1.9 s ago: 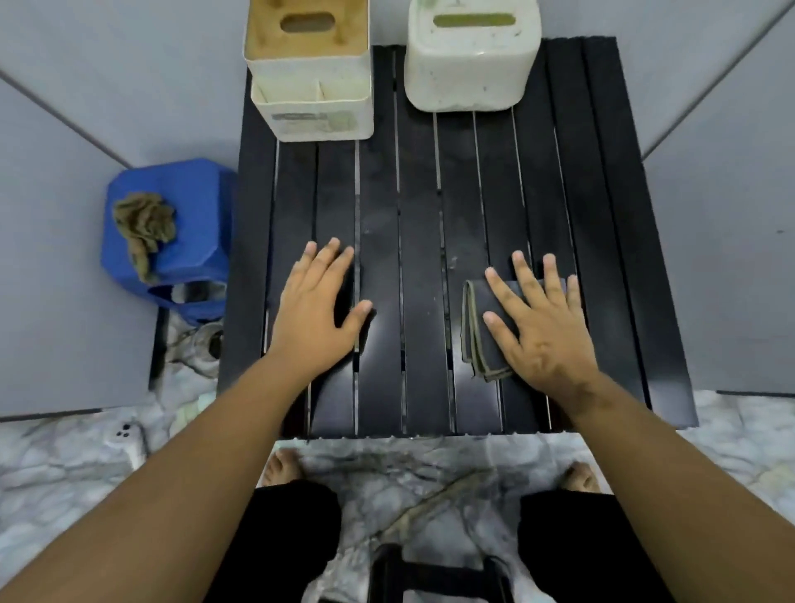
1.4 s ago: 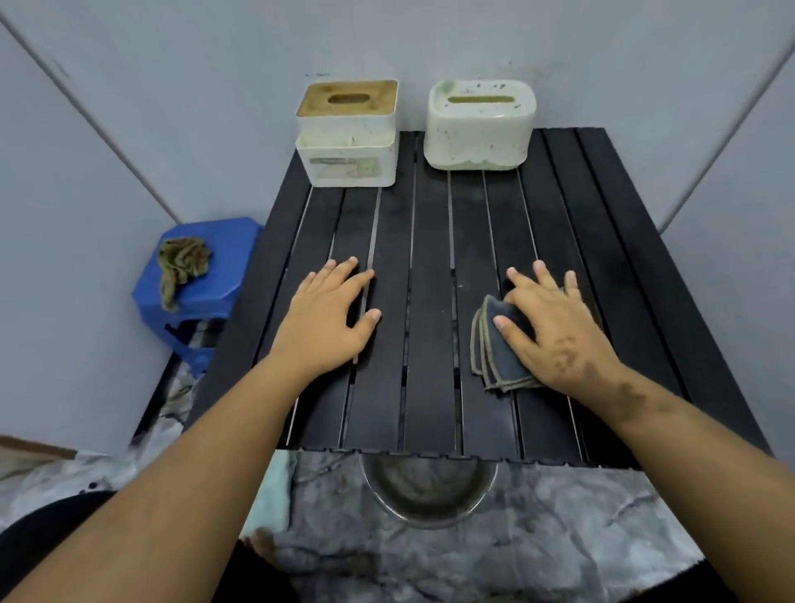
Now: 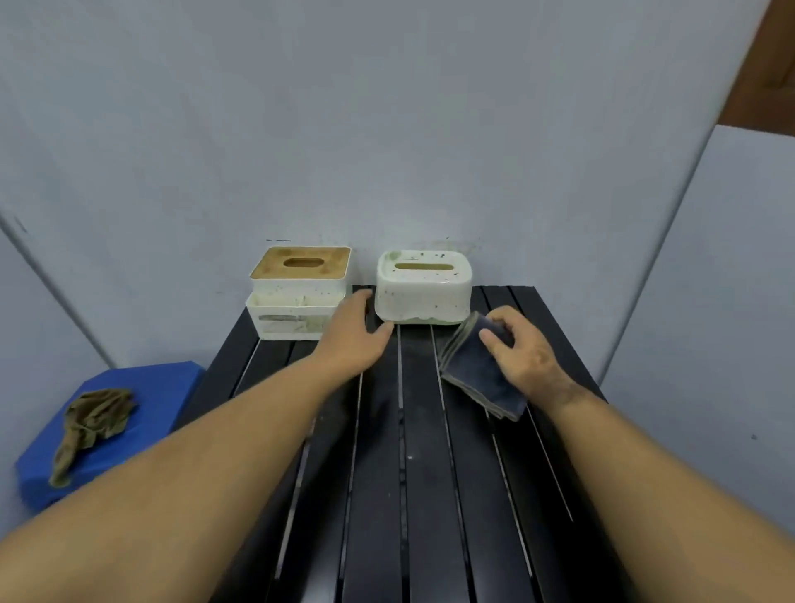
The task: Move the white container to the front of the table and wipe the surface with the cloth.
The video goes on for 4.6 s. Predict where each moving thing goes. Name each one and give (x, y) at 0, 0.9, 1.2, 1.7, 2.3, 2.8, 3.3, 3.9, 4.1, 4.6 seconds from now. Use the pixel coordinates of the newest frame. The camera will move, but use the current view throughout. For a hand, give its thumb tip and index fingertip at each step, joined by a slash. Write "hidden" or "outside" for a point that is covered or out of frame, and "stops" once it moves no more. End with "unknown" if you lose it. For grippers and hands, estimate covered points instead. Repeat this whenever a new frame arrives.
white rounded tissue container: (424, 287) (418, 291) (420, 321) (392, 491) (387, 508) (380, 503) (381, 498) (380, 498) (386, 498) (401, 494)
folded blue-gray cloth: (482, 367) (460, 301) (477, 343) (479, 578) outside (410, 598) (426, 578) (422, 554) (403, 562) (428, 546)
left hand: (392, 322)/(375, 292) (407, 297)/(385, 267) (406, 339)/(378, 293) (355, 569)/(315, 468) (340, 602)/(291, 504) (341, 602)/(291, 502) (341, 596)/(297, 507) outside/(302, 449) outside/(317, 461) outside/(330, 455)
right hand: (484, 333)/(485, 335) (473, 276)/(454, 263) (494, 310)/(474, 287) (503, 516)/(486, 459) (484, 562)/(477, 512) outside/(411, 537) (425, 561)/(405, 521) (390, 580)/(375, 522) (376, 591)/(356, 533) (407, 580)/(372, 524)

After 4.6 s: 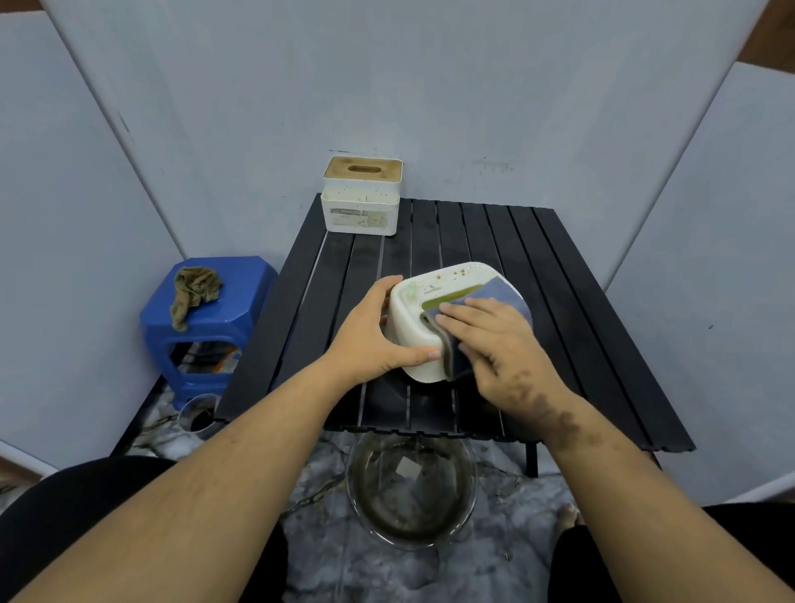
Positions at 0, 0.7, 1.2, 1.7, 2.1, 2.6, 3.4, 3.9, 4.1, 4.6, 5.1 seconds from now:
white rounded tissue container: (451, 320) (450, 319) (433, 319) (431, 317) (435, 319) (436, 321) (446, 328) stops
folded blue-gray cloth: (478, 323) (504, 315) (470, 328) (472, 329) (486, 302) (453, 272) (463, 285) (463, 286) (475, 302) (486, 314) (489, 320)
left hand: (439, 355)/(410, 283) (441, 354)/(413, 287) (422, 327)/(385, 276) (407, 313)/(389, 269) (408, 313)/(392, 267) (412, 314)/(394, 268) (415, 317)/(407, 272) (408, 303)/(386, 256) (419, 295)/(411, 287) (450, 365)/(426, 298) (453, 370)/(429, 302)
right hand: (463, 344)/(441, 317) (502, 324)/(484, 299) (453, 339)/(439, 316) (470, 325)/(457, 307) (482, 290)/(475, 272) (449, 285)/(433, 267) (475, 297)/(448, 280) (470, 295)/(450, 278) (484, 306)/(466, 283) (491, 340)/(473, 318) (493, 321)/(480, 296)

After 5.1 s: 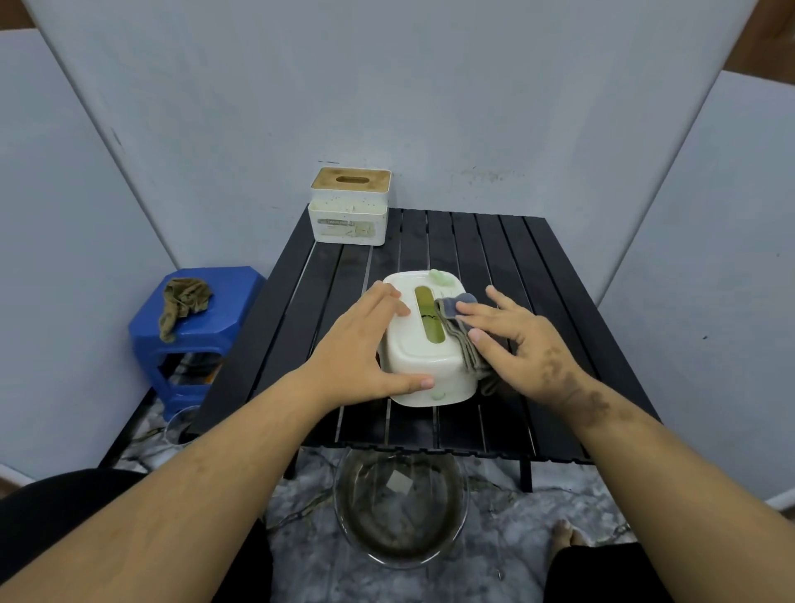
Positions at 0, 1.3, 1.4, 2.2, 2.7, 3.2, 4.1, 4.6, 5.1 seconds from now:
white rounded tissue container: (429, 338) (417, 331) (417, 330) (403, 324) (402, 327) (410, 338) (428, 330) stops
folded blue-gray cloth: (468, 332) (445, 354) (445, 357) (431, 356) (447, 318) (400, 299) (452, 285) (452, 271) (451, 272)
left hand: (430, 383)/(408, 314) (397, 369)/(393, 329) (393, 365)/(386, 340) (396, 345)/(370, 324) (393, 339)/(362, 297) (396, 334)/(368, 298) (403, 335)/(382, 298) (404, 333)/(390, 300) (408, 334)/(391, 302)
right hand: (473, 334)/(459, 308) (435, 366)/(426, 338) (442, 363)/(430, 335) (416, 342)/(414, 328) (440, 288)/(433, 272) (398, 295)/(385, 301) (434, 262)/(442, 274) (470, 276)/(447, 266) (469, 278)/(443, 270)

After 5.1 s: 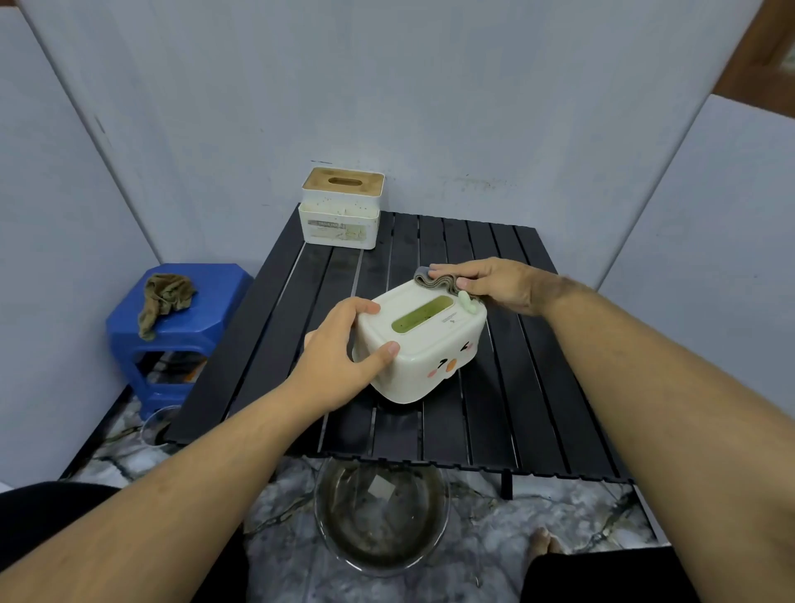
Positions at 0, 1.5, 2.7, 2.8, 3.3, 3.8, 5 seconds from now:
white rounded tissue container: (421, 339) (421, 335) (425, 330) (429, 332) (428, 334) (404, 332) (395, 325)
folded blue-gray cloth: (441, 281) (482, 320) (461, 318) (469, 330) (481, 346) (448, 360) (440, 316)
left hand: (396, 346)/(380, 311) (404, 348)/(381, 317) (420, 353)/(397, 324) (407, 347)/(398, 325) (380, 352)/(431, 319) (408, 358)/(427, 318) (379, 342)/(387, 300)
right hand: (459, 289)/(433, 279) (486, 303)/(471, 285) (465, 328)/(459, 296) (457, 343)/(449, 314) (489, 340)/(480, 316) (431, 380)/(449, 351) (427, 326)/(434, 281)

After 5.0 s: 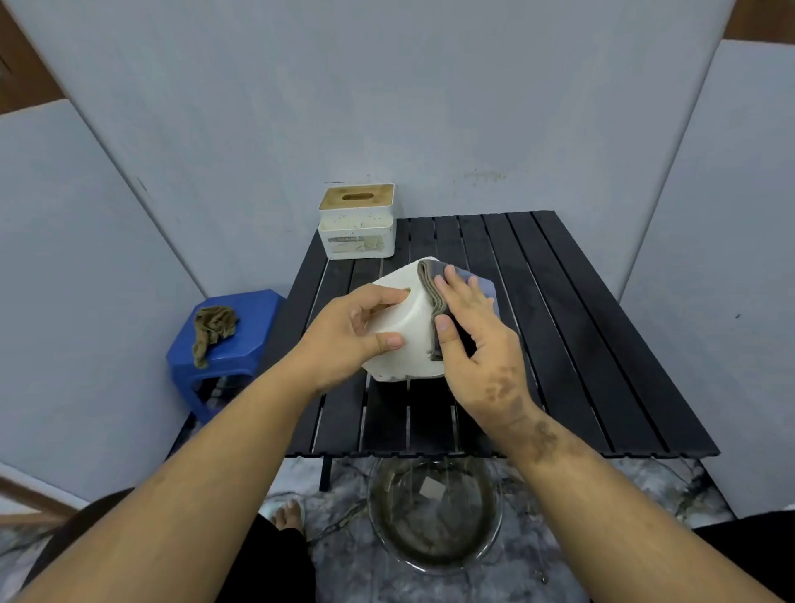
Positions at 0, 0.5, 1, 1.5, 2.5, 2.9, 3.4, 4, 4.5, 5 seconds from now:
white rounded tissue container: (412, 322) (393, 313) (387, 313) (387, 307) (393, 314) (408, 309) (409, 300) (399, 299) stops
folded blue-gray cloth: (453, 307) (425, 303) (396, 274) (420, 296) (438, 290) (437, 313) (431, 326) (427, 298) (426, 303) (423, 310)
left hand: (399, 340)/(403, 300) (382, 332)/(371, 291) (375, 323)/(362, 289) (377, 320)/(370, 282) (385, 337)/(390, 278) (390, 330)/(399, 294) (395, 329)/(395, 292) (387, 321)/(389, 289) stops
right hand: (442, 319)/(443, 275) (408, 326)/(406, 288) (392, 269)/(380, 247) (399, 317)/(402, 276) (435, 299)/(447, 258) (412, 335)/(420, 295) (409, 348)/(421, 304) (410, 313)/(414, 270) (410, 323)/(412, 277) (407, 332)/(407, 284)

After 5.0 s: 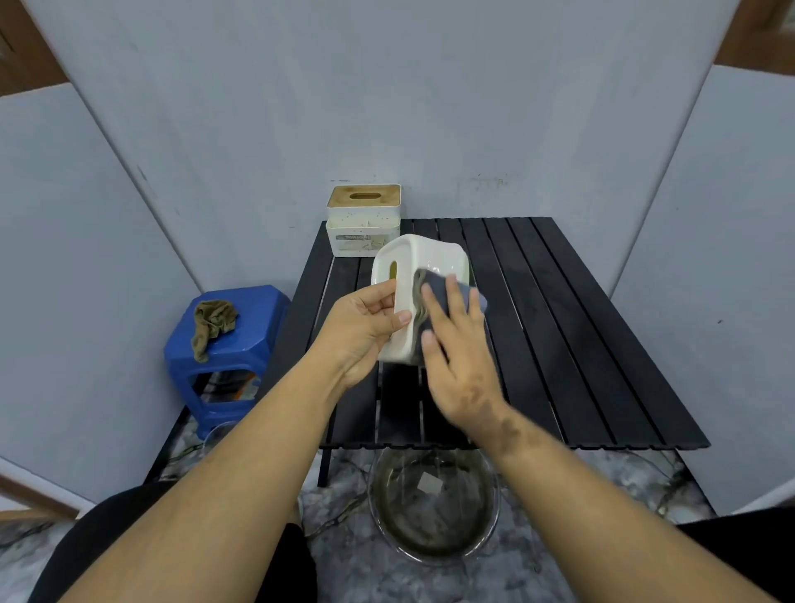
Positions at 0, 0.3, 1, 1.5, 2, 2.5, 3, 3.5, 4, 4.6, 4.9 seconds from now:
folded blue-gray cloth: (445, 308) (440, 263) (451, 319) (450, 309) (451, 286) (447, 288) (439, 261) (440, 280) (440, 287) (443, 284) (449, 269)
left hand: (408, 321)/(411, 289) (411, 319)/(414, 294) (409, 335)/(407, 298) (412, 339)/(415, 300) (413, 306)/(407, 279) (407, 323)/(405, 274) (410, 316)/(407, 274) (411, 318)/(414, 273) (411, 317)/(403, 269) (420, 313)/(403, 270) (418, 318)/(401, 268)
right hand: (429, 329)/(430, 282) (441, 271)/(438, 237) (440, 344)/(449, 295) (453, 328)/(458, 281) (451, 310)/(448, 258) (445, 317)/(448, 263) (451, 254)/(440, 227) (452, 283)/(449, 243) (445, 297)/(448, 252) (436, 297)/(447, 249) (453, 268)/(445, 245)

